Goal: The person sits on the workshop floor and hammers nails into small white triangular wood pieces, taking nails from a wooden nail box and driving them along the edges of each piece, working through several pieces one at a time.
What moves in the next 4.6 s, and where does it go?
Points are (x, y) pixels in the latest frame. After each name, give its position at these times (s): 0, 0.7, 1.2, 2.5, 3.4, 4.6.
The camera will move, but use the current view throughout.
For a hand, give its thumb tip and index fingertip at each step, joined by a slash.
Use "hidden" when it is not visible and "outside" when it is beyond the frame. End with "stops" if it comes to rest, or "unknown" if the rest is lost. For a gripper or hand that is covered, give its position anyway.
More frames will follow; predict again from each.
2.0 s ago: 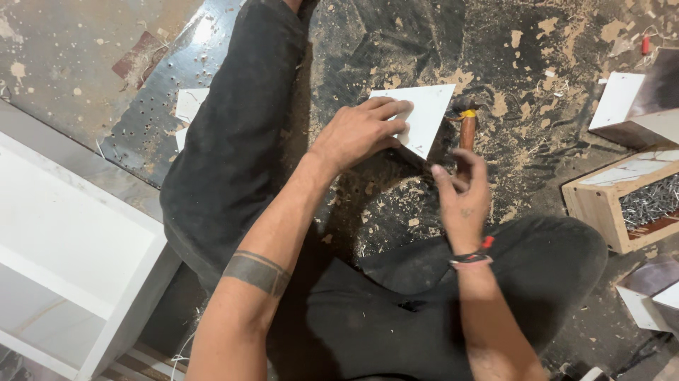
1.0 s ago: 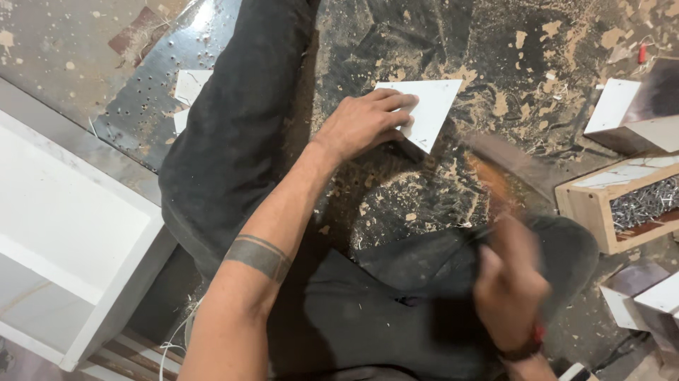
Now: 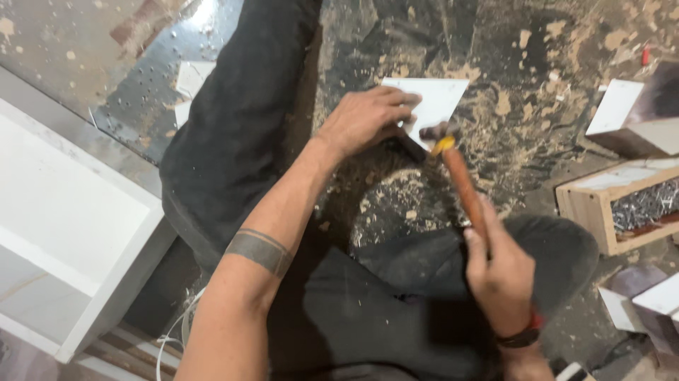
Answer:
hammer with wooden handle: (463, 184) (464, 185) (487, 179) (452, 165) (452, 165) (476, 177)
small steel nail: hidden hidden hidden hidden (385, 175) (376, 107)
left hand: (403, 125)/(412, 112) (402, 129)/(410, 115) (390, 135)/(399, 120) (358, 116)/(354, 111) (382, 175)/(384, 165) (371, 107)/(370, 97)
right hand: (472, 237)/(488, 204) (489, 230)/(500, 196) (464, 208)/(462, 203) (609, 208)/(614, 207) (390, 176)/(388, 171) (446, 201)/(455, 185)

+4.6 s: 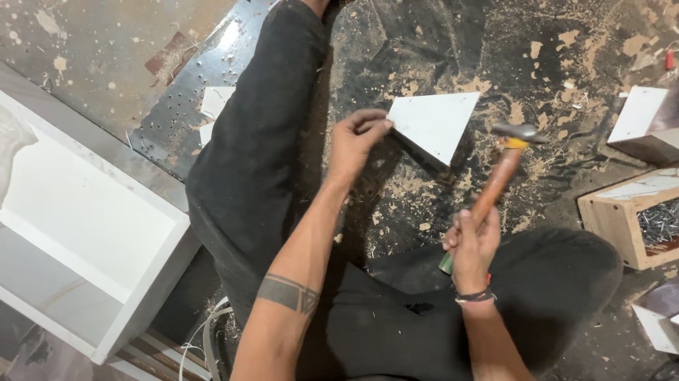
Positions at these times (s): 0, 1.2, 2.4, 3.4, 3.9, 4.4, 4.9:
hammer with wooden handle: (493, 188) (486, 180) (488, 181) (474, 162) (457, 164) (536, 177) (524, 191)
white tapered wooden box assembly: (434, 127) (434, 127) (434, 127) (449, 126) (474, 123) (467, 125) (452, 102)
small steel nail: (390, 122) (407, 127) (404, 128) hidden hidden hidden hidden
left hand: (386, 122)/(384, 112) (404, 135)/(406, 127) (401, 134)/(402, 121) (407, 135)/(407, 105) (423, 140)/(417, 98) (420, 149)/(411, 102) (410, 128)/(402, 78)
right hand: (463, 212)/(473, 196) (483, 230)/(501, 186) (482, 231)/(493, 195) (482, 214)/(496, 171) (482, 213)/(485, 173) (518, 223)/(534, 192) (507, 220)/(517, 198)

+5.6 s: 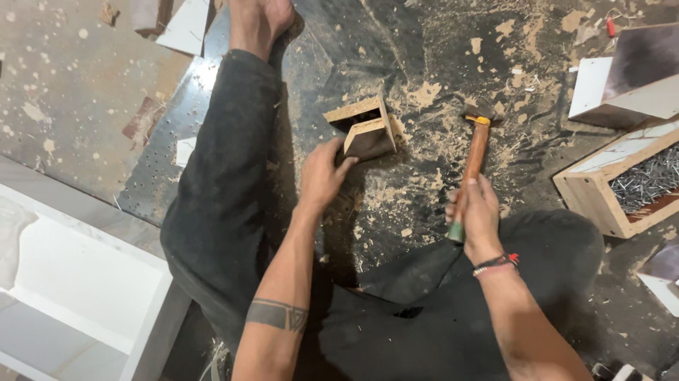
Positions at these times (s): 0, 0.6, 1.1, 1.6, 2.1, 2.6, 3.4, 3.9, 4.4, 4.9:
white trapezoid panel with nails: (186, 151) (186, 151) (186, 151) (186, 151) (190, 147) (103, 110) (394, 117) (390, 106) (371, 107) (372, 109)
left hand: (357, 158)/(345, 135) (358, 136)/(348, 115) (212, 146)/(194, 139) (213, 167)/(199, 156) (217, 152)/(190, 141) (157, 103)/(130, 97) (349, 157)/(310, 97) (324, 164)/(320, 131) (305, 157)/(295, 135) (309, 154)/(299, 133)
right hand: (470, 181)/(466, 172) (453, 187)/(471, 170) (460, 193)/(481, 176) (461, 185)/(483, 174) (454, 185)/(478, 169) (427, 178)/(446, 153) (398, 141)/(402, 132) (374, 156)/(382, 132) (364, 153)/(367, 145) (366, 150)/(370, 147)

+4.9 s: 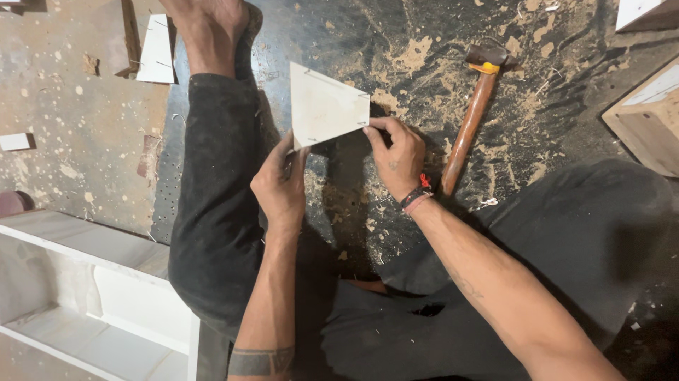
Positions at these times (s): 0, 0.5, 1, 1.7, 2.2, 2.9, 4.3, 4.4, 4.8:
hammer with wooden handle: (471, 122) (471, 122) (471, 122) (470, 127) (408, 169) (473, 213) (377, 169) (373, 171) (382, 188)
white trapezoid panel with nails: (325, 107) (329, 92) (330, 92) (334, 87) (339, 82) stops
left hand: (305, 149)/(288, 130) (326, 134)/(291, 115) (334, 125)/(293, 109) (338, 117)/(302, 108) (342, 113)/(308, 103) (343, 112)/(312, 107) (319, 121)/(302, 96) (320, 122)/(303, 97) (322, 123)/(304, 101)
right hand: (367, 127)/(371, 123) (369, 119)/(374, 116) (371, 121)/(376, 118) (453, 146)/(481, 122) (420, 195)/(409, 194) (424, 211)/(416, 200) (392, 196)/(386, 201) (389, 196)/(384, 200) (394, 211)/(385, 215)

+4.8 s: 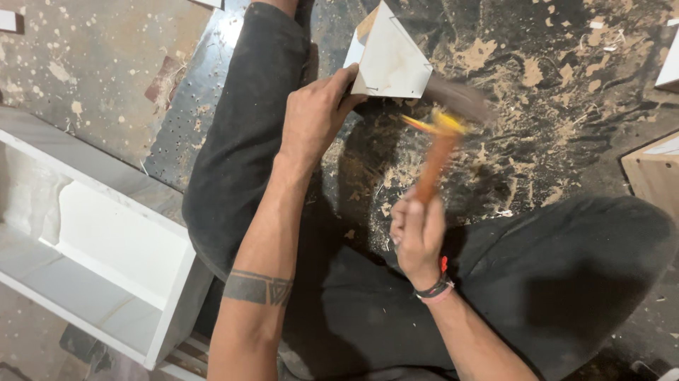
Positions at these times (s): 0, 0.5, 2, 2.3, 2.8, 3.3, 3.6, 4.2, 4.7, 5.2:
hammer with wooden handle: (433, 169) (407, 146) (466, 144) (442, 130) (481, 149) (391, 127) (406, 136) (456, 134) (442, 145) (481, 140)
white tapered wooden box assembly: (382, 64) (382, 64) (375, 51) (374, 53) (376, 51) (378, 47) (380, 49) (380, 48) (380, 48) (389, 61)
white trapezoid panel with nails: (390, 58) (388, 54) (385, 45) (384, 46) (384, 46) (385, 41) (385, 45) (386, 44) (383, 44) (392, 61)
left hand: (363, 96)/(353, 68) (362, 93)/(352, 67) (360, 92)/(365, 59) (363, 90)/(366, 59) (363, 89)/(363, 47) (360, 86)/(335, 17) (361, 85)/(332, 15) (361, 83)/(332, 13) (358, 90)/(350, 51) (365, 86)/(361, 74)
right hand: (418, 200)/(403, 204) (401, 186)/(396, 191) (441, 184)/(422, 186) (433, 168)/(418, 177) (433, 176)/(420, 174) (395, 165)/(389, 168) (414, 168)/(401, 177) (434, 167)/(419, 173) (438, 170)/(430, 183) (463, 161)/(462, 167)

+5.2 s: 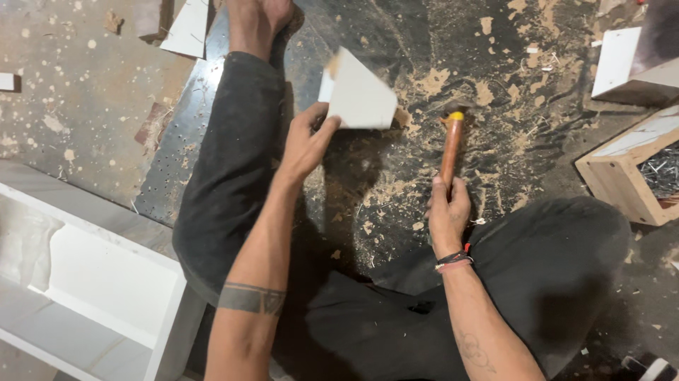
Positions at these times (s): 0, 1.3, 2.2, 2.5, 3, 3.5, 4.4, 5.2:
hammer with wooden handle: (450, 159) (479, 150) (479, 150) (479, 150) (479, 150) (479, 150) (472, 204) (469, 174)
white tapered wooden box assembly: (358, 95) (386, 114) (381, 115) (382, 116) (382, 110) (383, 108) (383, 108) (398, 109)
small steel nail: hidden hidden hidden (391, 148) (409, 138) stops
left hand: (337, 118)/(334, 108) (388, 151)/(374, 93) (368, 170)/(367, 157) (383, 153)/(386, 143) (405, 145)/(404, 133) (407, 143)/(406, 133) (409, 145)/(407, 135) (414, 149)/(422, 107)
right hand: (437, 179)/(437, 185) (410, 142)/(415, 130) (408, 144)/(414, 130) (411, 148)/(418, 132) (415, 147)/(421, 134) (425, 154)/(435, 135) (475, 231)/(489, 191) (477, 192)/(463, 174)

